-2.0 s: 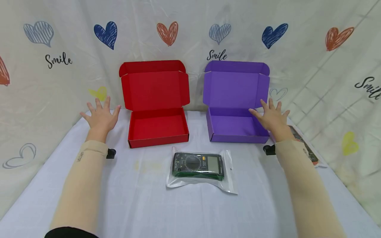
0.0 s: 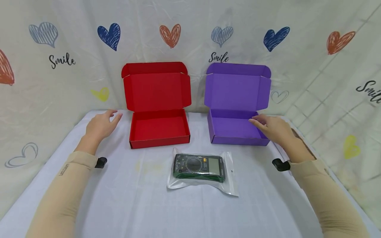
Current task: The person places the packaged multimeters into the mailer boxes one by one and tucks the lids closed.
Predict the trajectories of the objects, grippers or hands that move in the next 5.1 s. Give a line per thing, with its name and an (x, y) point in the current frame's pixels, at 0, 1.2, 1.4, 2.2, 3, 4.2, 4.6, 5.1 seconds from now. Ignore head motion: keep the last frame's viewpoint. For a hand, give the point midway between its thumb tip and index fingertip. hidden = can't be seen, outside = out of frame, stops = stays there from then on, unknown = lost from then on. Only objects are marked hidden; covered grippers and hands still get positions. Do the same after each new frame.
bagged green multimeter: (199, 168) (199, 168) (199, 168) (199, 168) (199, 168) (199, 167) (201, 166) (202, 160)
left hand: (123, 113) (136, 121) (136, 122) (138, 126) (138, 129) (139, 132) (139, 132) unknown
right hand: (256, 119) (232, 139) (227, 143) (203, 160) (196, 171) (195, 171) (198, 169) (199, 163)

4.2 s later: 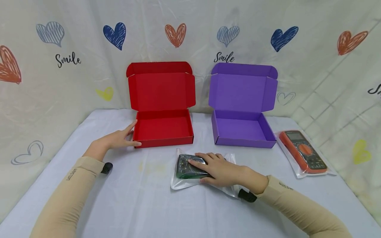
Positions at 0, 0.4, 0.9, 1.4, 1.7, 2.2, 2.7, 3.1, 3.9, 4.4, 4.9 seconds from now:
bagged green multimeter: (202, 169) (205, 167) (206, 161) (205, 153) (202, 148) (195, 141) (188, 132) (181, 127) (170, 120) (164, 121) (161, 122)
right hand: (199, 172) (201, 171) (202, 165) (202, 156) (200, 150) (192, 144) (186, 134) (178, 129) (168, 121) (161, 122) (157, 123)

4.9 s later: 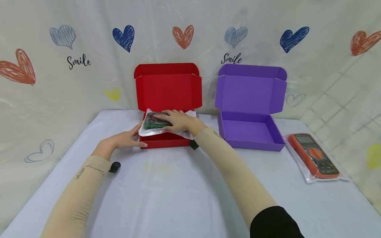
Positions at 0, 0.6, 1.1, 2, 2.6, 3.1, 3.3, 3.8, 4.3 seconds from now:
bagged green multimeter: (167, 123) (169, 125) (170, 128) stops
right hand: (163, 124) (165, 127) (165, 131) (166, 132) (167, 133) (167, 134) (167, 133) (176, 123) (187, 109)

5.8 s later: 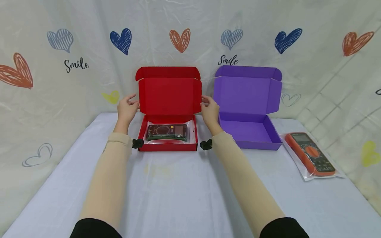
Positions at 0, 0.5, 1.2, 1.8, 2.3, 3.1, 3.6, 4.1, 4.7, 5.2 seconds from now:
red mailer box: (168, 118) (168, 118) (167, 118) (167, 120) (167, 121) (167, 123) (167, 126) stops
left hand: (140, 97) (142, 98) (142, 102) (142, 106) (142, 108) (139, 106) (136, 109) (131, 98) (136, 96) (138, 98)
right hand: (207, 99) (206, 101) (204, 107) (200, 111) (199, 113) (202, 113) (204, 114) (206, 104) (200, 105) (202, 104)

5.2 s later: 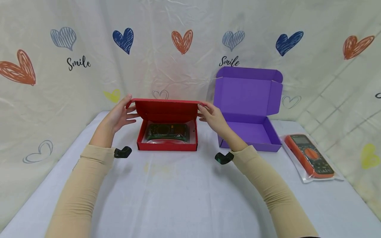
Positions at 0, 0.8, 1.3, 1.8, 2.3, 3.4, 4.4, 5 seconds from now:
red mailer box: (167, 126) (167, 128) (168, 129) (167, 130) stops
left hand: (140, 97) (141, 107) (142, 110) (143, 116) (144, 123) (147, 130) (151, 135) (153, 135)
right hand: (203, 105) (203, 111) (203, 116) (203, 121) (202, 129) (200, 133) (200, 142) (194, 138)

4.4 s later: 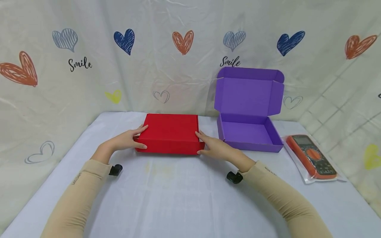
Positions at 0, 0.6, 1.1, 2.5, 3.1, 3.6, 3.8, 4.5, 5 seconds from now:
left hand: (152, 135) (154, 135) (155, 137) (156, 132) (146, 133) (144, 138) (145, 141) (145, 142) (144, 144)
right hand: (201, 143) (195, 139) (194, 141) (194, 138) stops

